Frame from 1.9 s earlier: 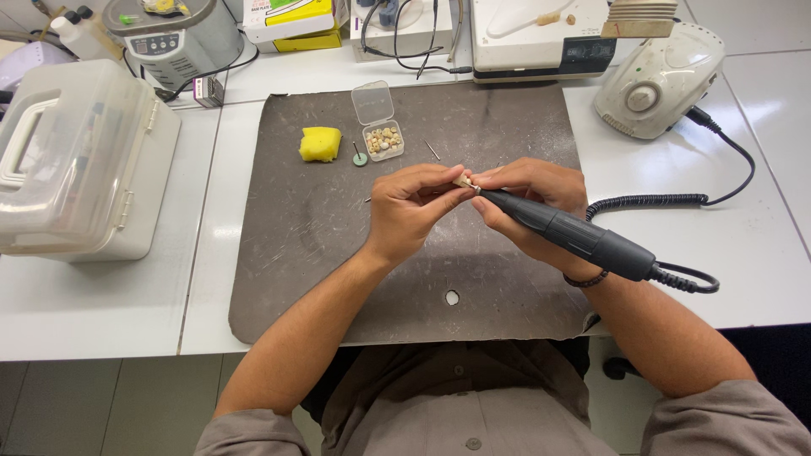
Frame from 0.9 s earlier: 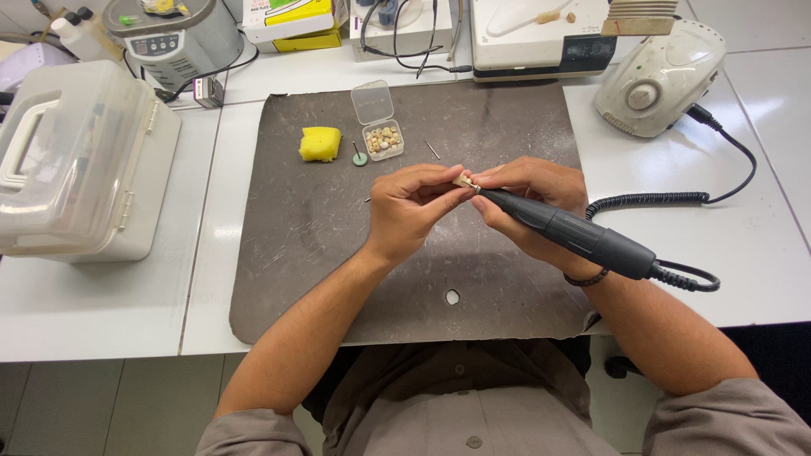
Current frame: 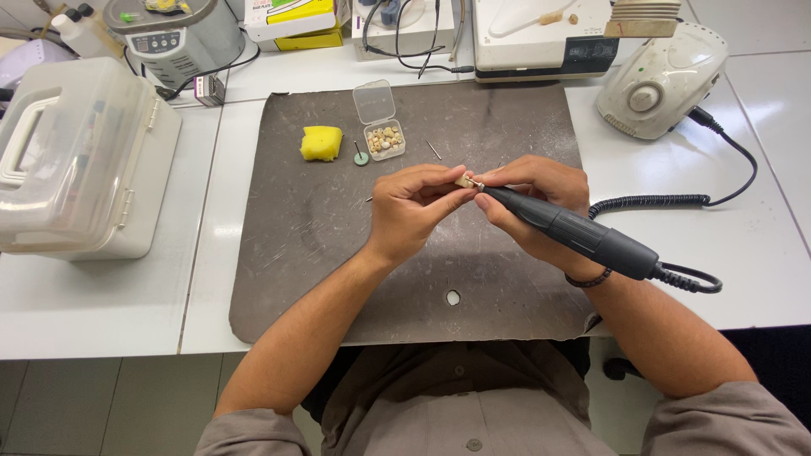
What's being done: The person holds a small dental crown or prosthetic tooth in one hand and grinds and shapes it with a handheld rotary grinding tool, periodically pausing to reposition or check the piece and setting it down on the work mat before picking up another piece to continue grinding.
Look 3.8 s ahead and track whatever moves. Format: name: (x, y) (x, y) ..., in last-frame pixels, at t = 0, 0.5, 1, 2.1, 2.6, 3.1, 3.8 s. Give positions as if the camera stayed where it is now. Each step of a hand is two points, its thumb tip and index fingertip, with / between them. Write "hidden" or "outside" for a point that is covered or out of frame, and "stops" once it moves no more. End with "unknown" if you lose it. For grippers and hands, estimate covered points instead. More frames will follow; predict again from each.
right hand: (479, 201)/(484, 182) (478, 200)/(484, 181) (476, 202)/(482, 185) (484, 191)/(491, 175) (487, 184)/(494, 168) (484, 189)/(489, 173) (481, 192)/(486, 174)

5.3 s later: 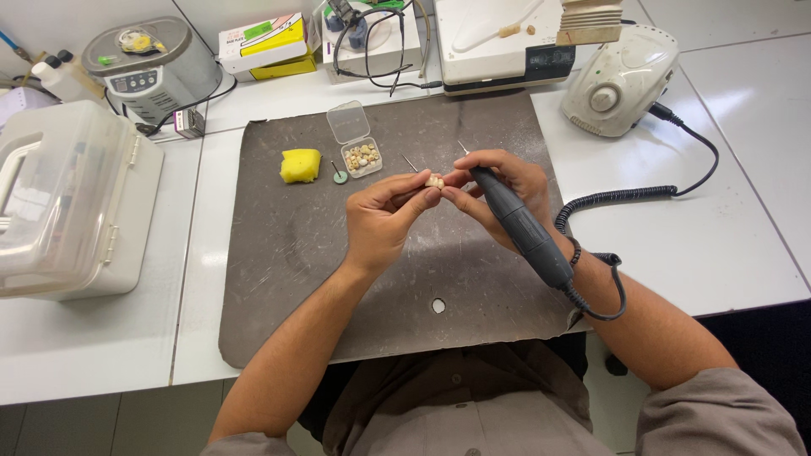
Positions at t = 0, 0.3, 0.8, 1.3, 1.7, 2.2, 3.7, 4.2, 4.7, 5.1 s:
black handheld rotary grinding tool: (522, 228) (524, 229) (519, 235) (523, 236) (554, 219) (566, 207) (549, 217) (554, 221) (546, 229) (546, 228)
small ivory dental crown piece: (435, 182) (438, 183) (433, 187) (438, 186) (438, 185) (435, 187) (436, 194) (439, 202) stops
left hand: (430, 195)/(431, 175) (427, 193)/(435, 178) (422, 198)/(428, 181) (432, 203)/(437, 180) (424, 190)/(434, 172) (426, 186)/(433, 171) (442, 203)/(436, 183) (447, 208)/(434, 190) stops
right hand: (449, 194)/(458, 163) (452, 194)/(461, 161) (445, 198)/(455, 167) (451, 194)/(462, 165) (479, 184)/(471, 162) (470, 195)/(473, 181) (456, 207)/(457, 193) (460, 209)/(462, 194) (454, 213)/(457, 198) (455, 213)/(457, 197)

